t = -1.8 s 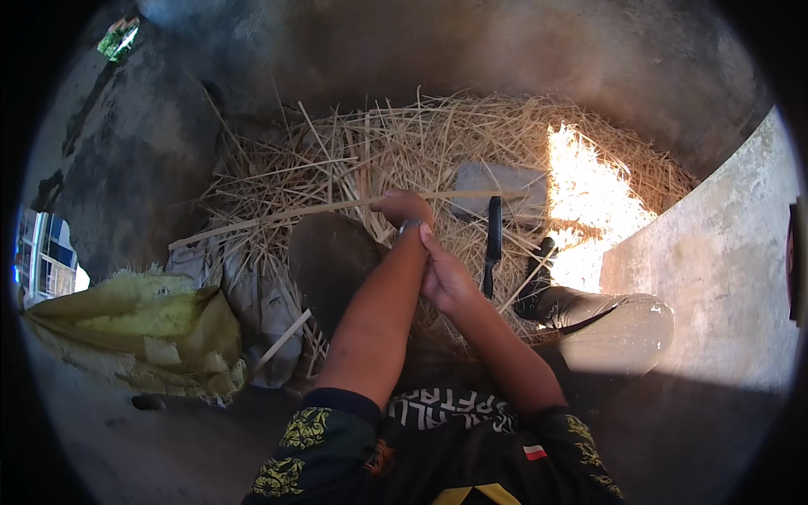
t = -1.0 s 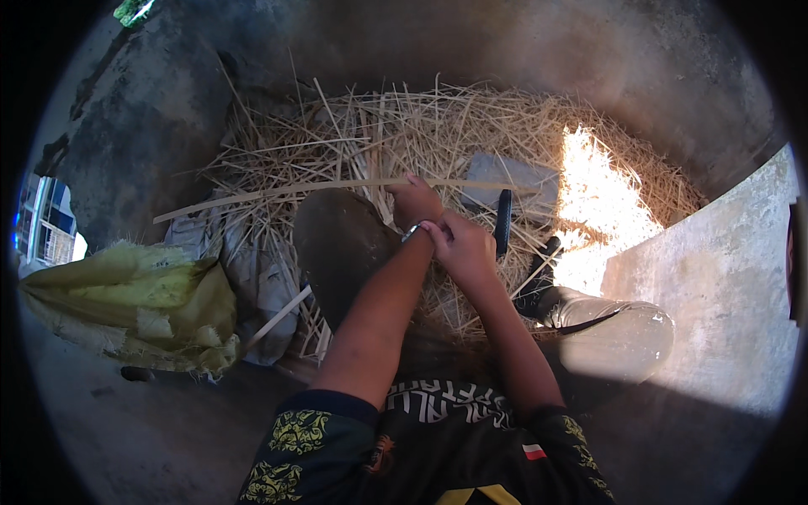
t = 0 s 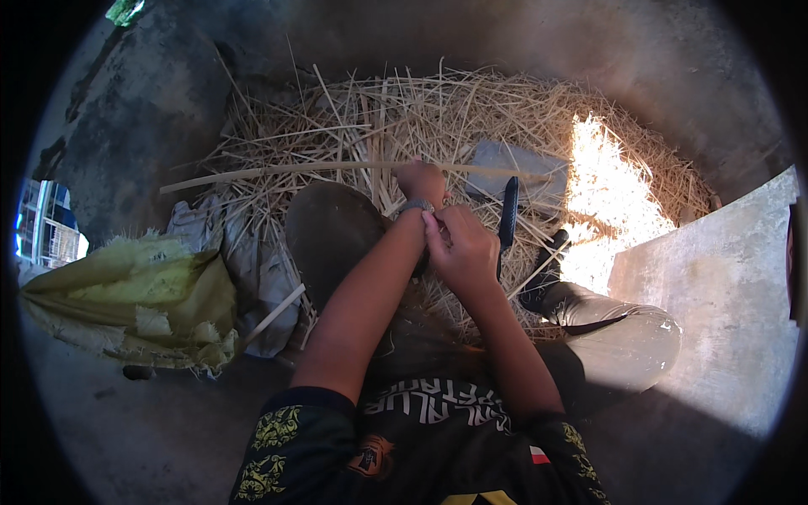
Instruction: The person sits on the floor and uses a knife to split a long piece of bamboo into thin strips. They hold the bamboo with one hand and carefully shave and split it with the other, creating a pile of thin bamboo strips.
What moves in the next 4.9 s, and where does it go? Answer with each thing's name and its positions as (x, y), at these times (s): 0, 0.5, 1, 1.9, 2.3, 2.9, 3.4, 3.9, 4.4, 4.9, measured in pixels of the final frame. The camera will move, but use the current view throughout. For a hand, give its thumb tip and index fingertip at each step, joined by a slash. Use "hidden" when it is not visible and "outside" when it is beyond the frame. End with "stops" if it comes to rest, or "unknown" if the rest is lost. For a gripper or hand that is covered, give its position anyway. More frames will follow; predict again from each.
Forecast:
long thin bamboo strip: (356, 164) (429, 104) (704, 273) (696, 342) (683, 272) (618, 139) (600, 157) (655, 439) outside outside
silver digital wristwatch: (415, 207) (437, 231) (503, 294) (484, 398) (477, 305) (441, 259) (466, 284) (450, 375) (430, 461) (436, 466)
left hand: (423, 162)/(415, 169) (498, 148)/(486, 141) (596, 272)/(596, 252) (576, 306)/(560, 288) (580, 280)/(561, 270) (566, 234)/(545, 235) (571, 253)/(552, 259) (609, 440)/(590, 409) (534, 502)/(540, 475) (534, 501)/(540, 487)
right hand: (430, 221)/(440, 221) (462, 255)/(468, 233) (480, 306)/(483, 273) (481, 345)/(502, 338) (474, 328)/(471, 269) (445, 296)/(477, 249) (470, 305)/(490, 274) (532, 314)/(485, 333) (454, 437)/(450, 424) (448, 434)/(459, 430)

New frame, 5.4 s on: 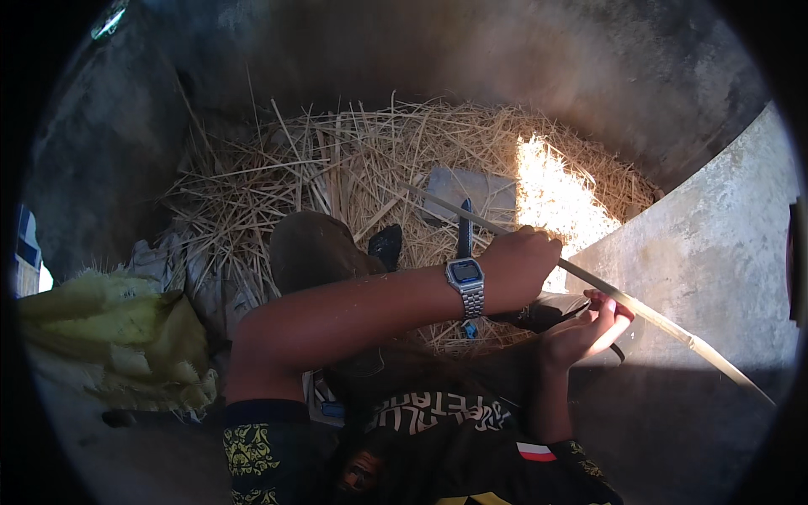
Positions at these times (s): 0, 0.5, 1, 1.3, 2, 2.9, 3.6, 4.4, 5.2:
long thin bamboo strip: (591, 279) (575, 216) (551, 130) (569, 133) (472, 100) (488, 120) (473, 116) (467, 120) (482, 116)
silver digital wristwatch: (467, 280) (478, 255) (457, 219) (489, 231) (438, 225) (469, 255) (457, 259) (458, 276) (455, 281)
left hand: (542, 269)/(544, 262) (516, 242)/(511, 228) (513, 176)/(508, 183) (525, 183)/(519, 177) (489, 125)/(501, 130) (505, 144)/(518, 153) (492, 129)/(506, 140) (483, 130)/(499, 137) (498, 137)/(502, 144)
right hand: (614, 299)/(610, 297) (494, 272)/(505, 276) (465, 249)/(477, 241) (499, 265)/(511, 263) (457, 258)/(475, 232) (483, 281)/(504, 268) (495, 293)/(489, 274) (497, 292)/(494, 277) (491, 291)/(483, 288)

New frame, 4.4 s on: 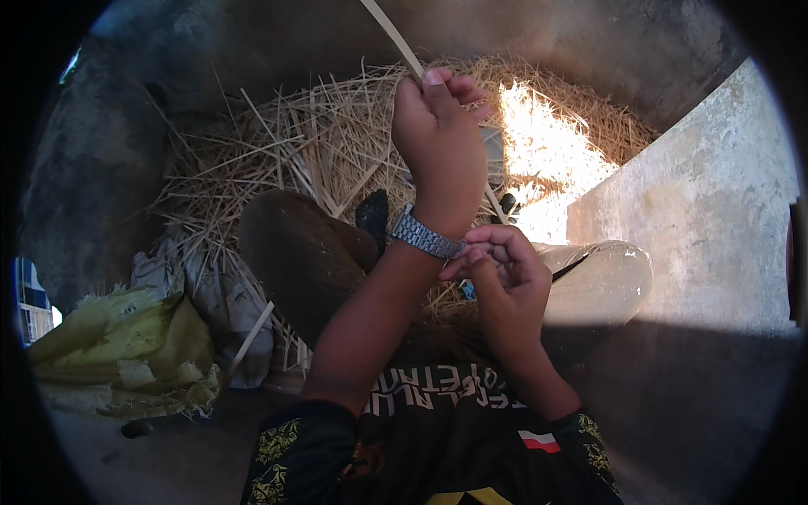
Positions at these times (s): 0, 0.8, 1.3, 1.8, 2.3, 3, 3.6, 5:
long thin bamboo strip: (414, 66) (427, 58) (401, 74) (338, 83) (324, 77) (327, 89) (312, 101) (316, 75)
silver digital wristwatch: (425, 237) (426, 243) (423, 244) (401, 270) (374, 247) (377, 245) (378, 249) (359, 250)
left hand: (433, 73)/(455, 79) (447, 77)/(458, 85) (425, 89)/(444, 94) (370, 84)/(398, 82) (354, 77)/(374, 76) (361, 98)/(379, 97) (346, 100)/(368, 99) (358, 69)/(389, 69)
right hand: (472, 252)/(467, 235) (467, 251)/(458, 248) (456, 249)/(445, 251) (472, 251)/(459, 248) (425, 264)/(423, 239) (406, 270)/(412, 245) (409, 268)/(414, 261) (401, 266)/(427, 223)

